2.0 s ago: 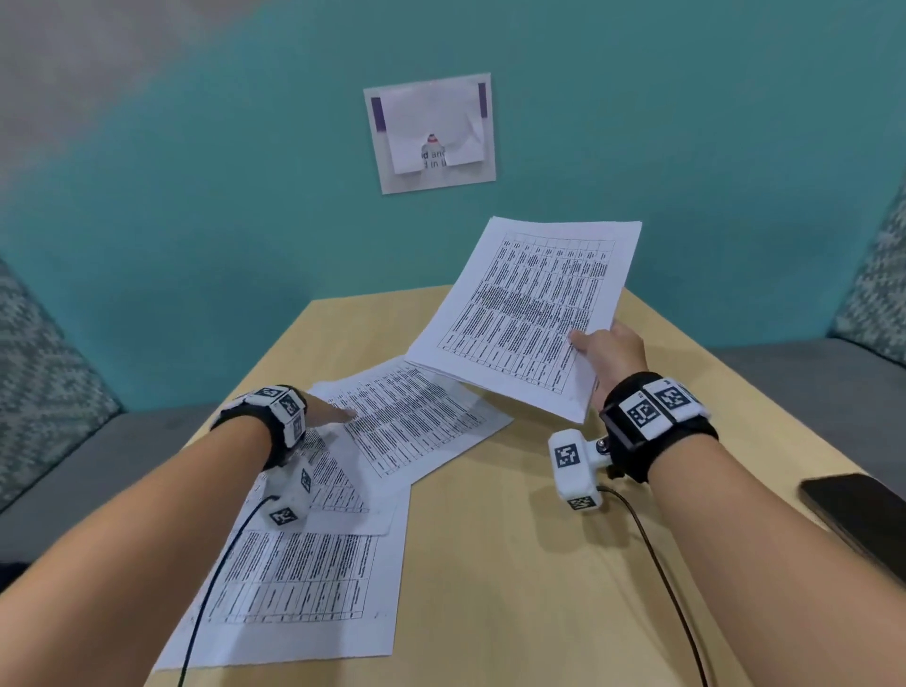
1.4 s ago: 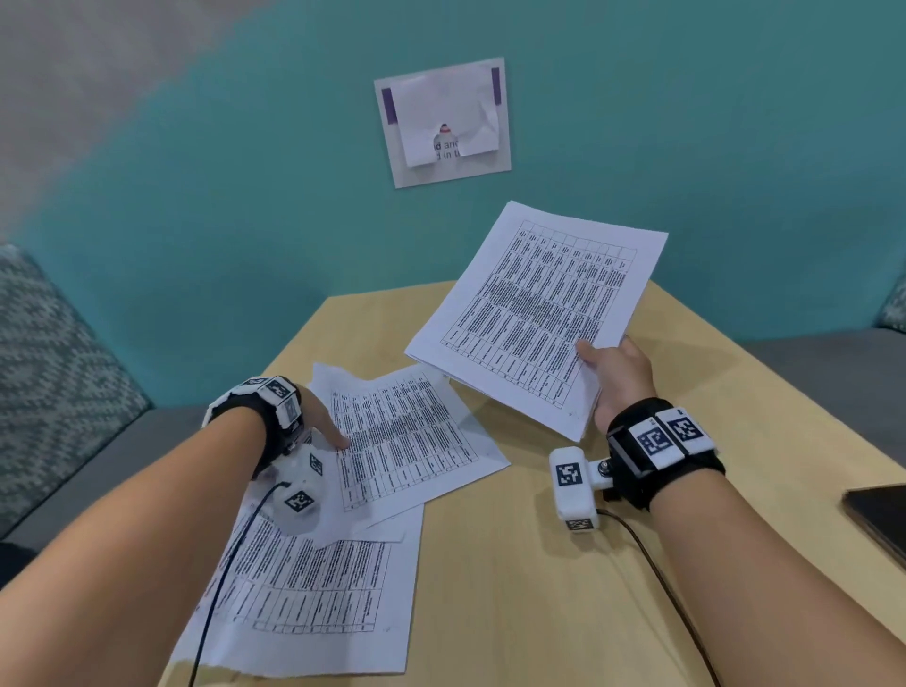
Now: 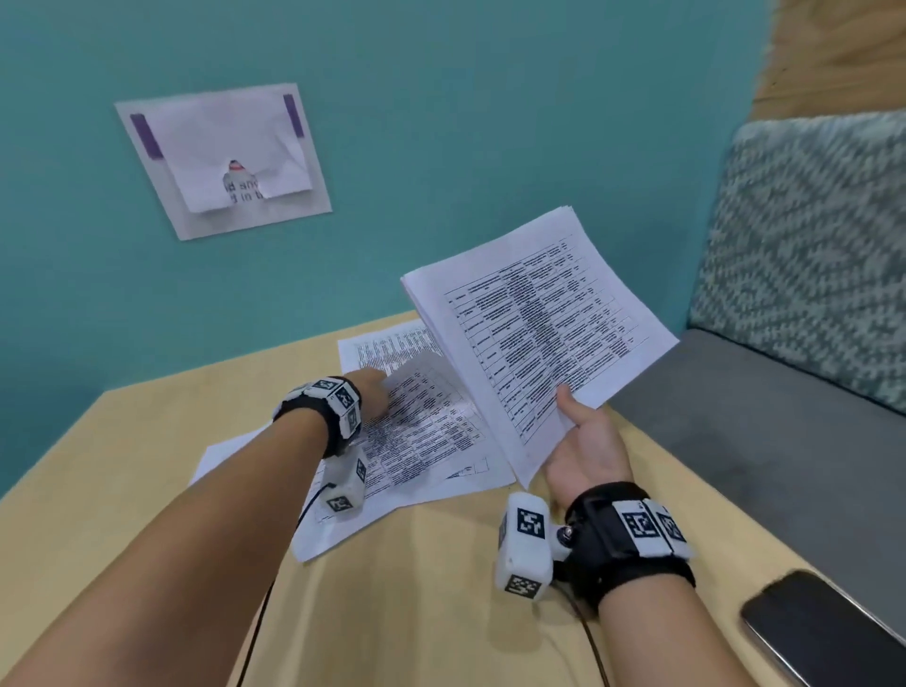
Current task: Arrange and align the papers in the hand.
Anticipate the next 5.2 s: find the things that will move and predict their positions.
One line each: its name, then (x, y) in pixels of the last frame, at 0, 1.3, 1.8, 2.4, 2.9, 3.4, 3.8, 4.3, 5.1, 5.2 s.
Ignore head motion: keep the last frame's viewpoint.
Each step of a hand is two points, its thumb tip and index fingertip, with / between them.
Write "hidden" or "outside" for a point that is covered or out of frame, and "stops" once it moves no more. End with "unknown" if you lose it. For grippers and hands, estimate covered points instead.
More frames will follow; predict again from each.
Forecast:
stack of printed papers: (535, 333) (544, 344) (538, 344) (533, 348) (457, 385) (283, 469) (320, 523) (311, 510) (176, 320) (161, 321)
loose printed sheets: (396, 439) (385, 450) (356, 455) (317, 461) (112, 380) hidden hidden hidden hidden hidden
left hand: (381, 393)/(380, 392) (374, 412)/(360, 388) unknown
right hand: (554, 387)/(538, 378) (558, 391)/(541, 388) (552, 394)/(544, 391) (548, 397)/(548, 391) (495, 416)/(500, 396) (381, 465)/(367, 454) (414, 446)/(381, 467) (402, 494)/(392, 479) (326, 393)/(300, 376) (318, 390)/(300, 375)

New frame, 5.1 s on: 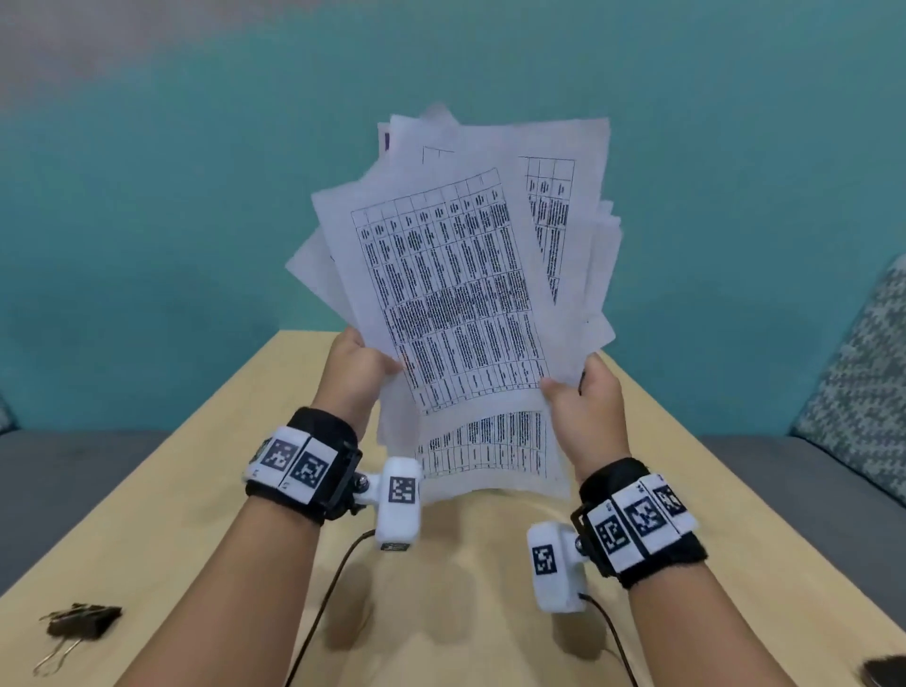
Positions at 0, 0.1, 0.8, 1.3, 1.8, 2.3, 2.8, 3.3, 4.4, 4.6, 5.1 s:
stack of printed papers: (460, 297) (450, 295) (446, 327) (345, 282) (423, 278) (487, 256) (493, 353) (471, 371) (508, 318) (549, 328) (537, 363)
left hand: (402, 364)/(399, 342) (392, 361)/(385, 345) (404, 376)/(396, 352) (353, 338)/(320, 345) (407, 341)/(402, 328) (284, 219)/(362, 223) (264, 268)/(358, 296) (326, 361)/(330, 343) (333, 351)/(336, 326) (286, 334)/(290, 308) (262, 307)/(259, 289)
right hand: (545, 379)/(539, 361) (536, 375)/(533, 360) (516, 404)/(520, 396) (543, 345)/(519, 357) (488, 361)/(475, 357) (554, 348)/(540, 344) (590, 391)/(588, 361) (567, 379)/(579, 357) (551, 373)/(563, 363) (577, 377)/(587, 376) (558, 396)/(566, 390)

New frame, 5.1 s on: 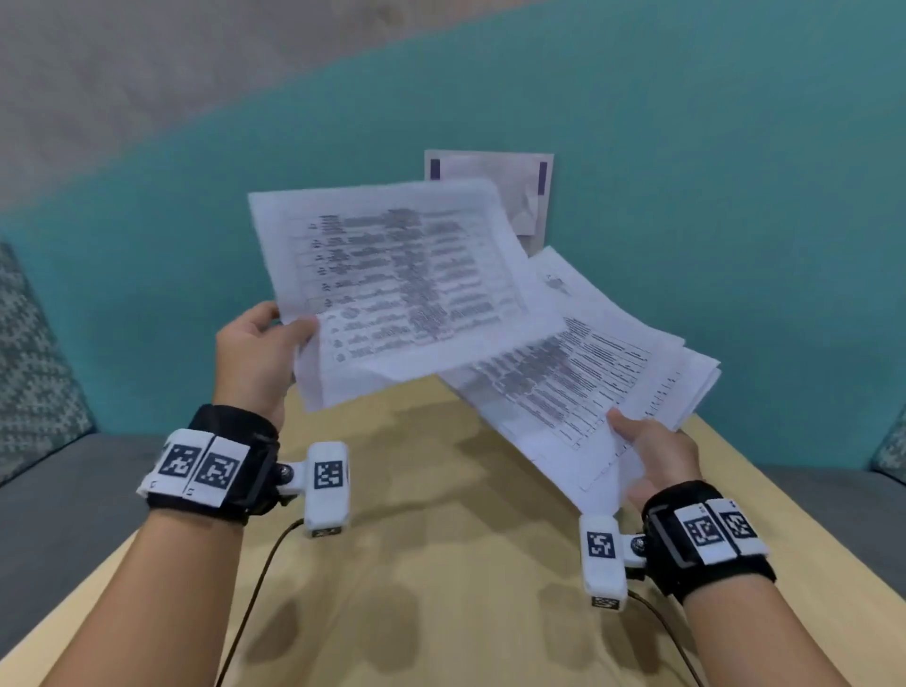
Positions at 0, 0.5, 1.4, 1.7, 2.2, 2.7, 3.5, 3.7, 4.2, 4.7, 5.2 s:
stack of printed papers: (580, 382) (474, 380) (483, 423) (495, 392) (514, 417) (518, 423) (518, 424) (534, 388) (470, 322) (516, 390) (511, 412)
left hand: (316, 324)/(314, 307) (354, 359)/(323, 347) (393, 426)/(412, 402) (403, 404)/(399, 378) (414, 417)/(409, 386) (410, 420)/(417, 378) (426, 432)/(432, 398) (433, 400)/(379, 376) (426, 354)/(399, 314) (447, 376)/(446, 332) (440, 394)/(444, 355)
right hand: (603, 416)/(611, 411) (564, 420)/(555, 397) (604, 416)/(576, 406) (585, 415)/(590, 388) (605, 432)/(605, 398) (617, 434)/(611, 407) (595, 426)/(595, 396) (601, 406)/(606, 381) (557, 392)/(582, 367) (590, 367)/(584, 346) (575, 407)/(569, 368)

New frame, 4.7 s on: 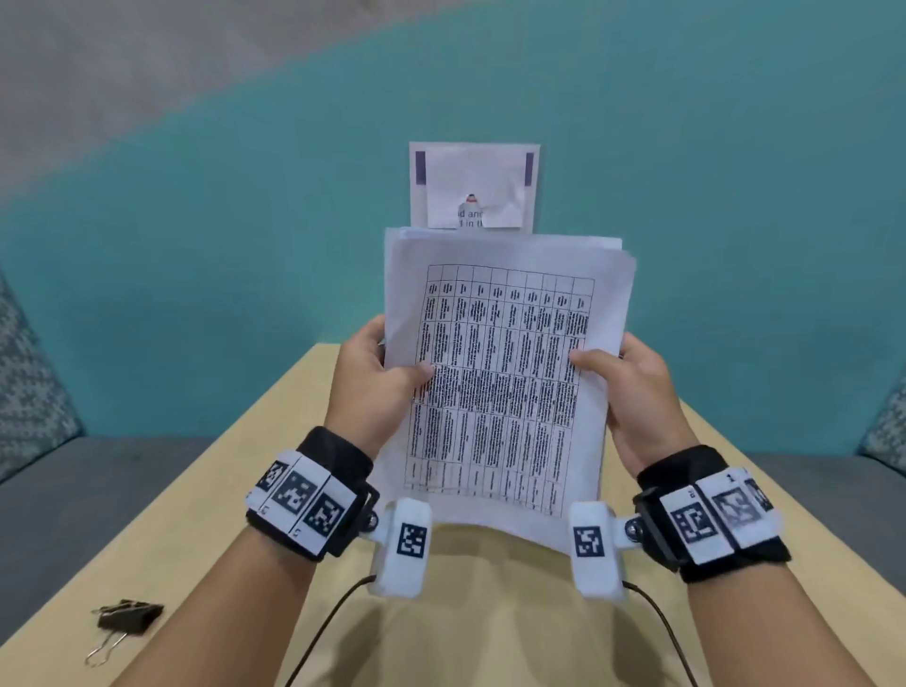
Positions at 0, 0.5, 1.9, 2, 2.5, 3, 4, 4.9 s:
stack of printed papers: (500, 382) (496, 405) (493, 382) (489, 389) (481, 396) (482, 411) (532, 327) (466, 358)
left hand: (430, 370)/(428, 326) (424, 389)/(427, 349) (406, 380)/(411, 363) (401, 363)/(409, 350) (407, 358)/(332, 277) (392, 403)/(399, 367) (402, 341)/(400, 353) (403, 360)/(396, 320)
right hand: (574, 358)/(567, 337) (560, 399)/(553, 360) (562, 365)/(615, 338) (565, 337)/(668, 281) (570, 374)/(563, 354) (573, 409)/(565, 385) (586, 373)/(595, 354) (548, 356)/(588, 331)

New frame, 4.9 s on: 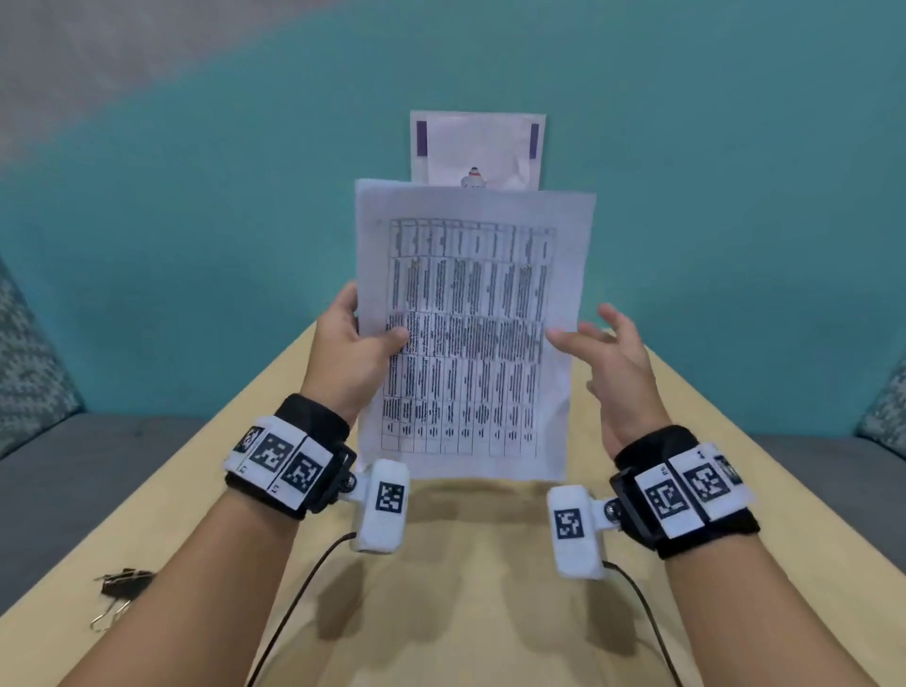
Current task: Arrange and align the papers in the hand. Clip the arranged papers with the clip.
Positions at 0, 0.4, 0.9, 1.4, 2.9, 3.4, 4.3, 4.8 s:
stack of printed papers: (469, 331) (497, 345) (495, 372) (492, 372) (391, 399) (377, 411) (387, 380) (404, 385)
black binder clip: (126, 585) (126, 585) (126, 585) (126, 585) (131, 530) (190, 308) (278, 263) (317, 256)
left hand: (404, 334)/(397, 292) (427, 351)/(423, 307) (428, 371)/(428, 332) (428, 384)/(431, 352) (129, 515)/(102, 515) (213, 331)/(103, 253) (259, 269)/(207, 181) (308, 233)/(321, 193)
right hand: (552, 330)/(593, 306) (553, 344)/(554, 320) (559, 378)/(554, 346) (538, 378)/(542, 356) (441, 392)/(443, 372) (435, 391)/(434, 370) (462, 358)/(466, 355) (475, 356)/(481, 364)

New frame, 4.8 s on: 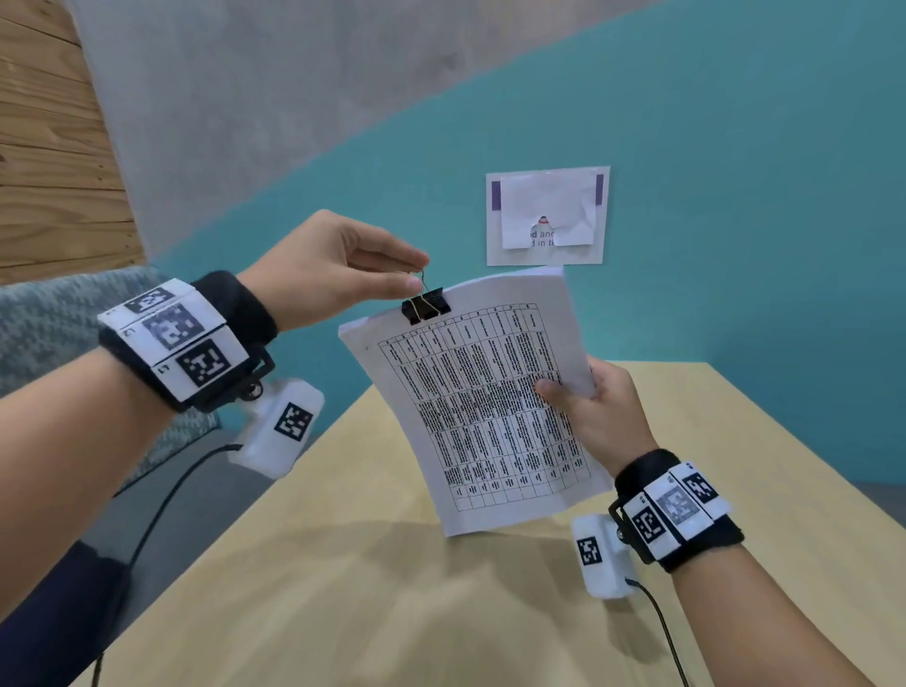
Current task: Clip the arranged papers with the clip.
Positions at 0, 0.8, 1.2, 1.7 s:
stack of printed papers: (481, 402) (491, 397) (505, 403) (522, 532)
black binder clip: (425, 306) (427, 295) (496, 291) (506, 456)
left hand: (418, 291)/(426, 262) (435, 334)/(432, 288) (428, 398)/(423, 391) (445, 508)/(436, 495)
right hand: (539, 380)/(545, 387) (537, 380)/(537, 367) (559, 399)/(561, 377) (593, 528)/(596, 507)

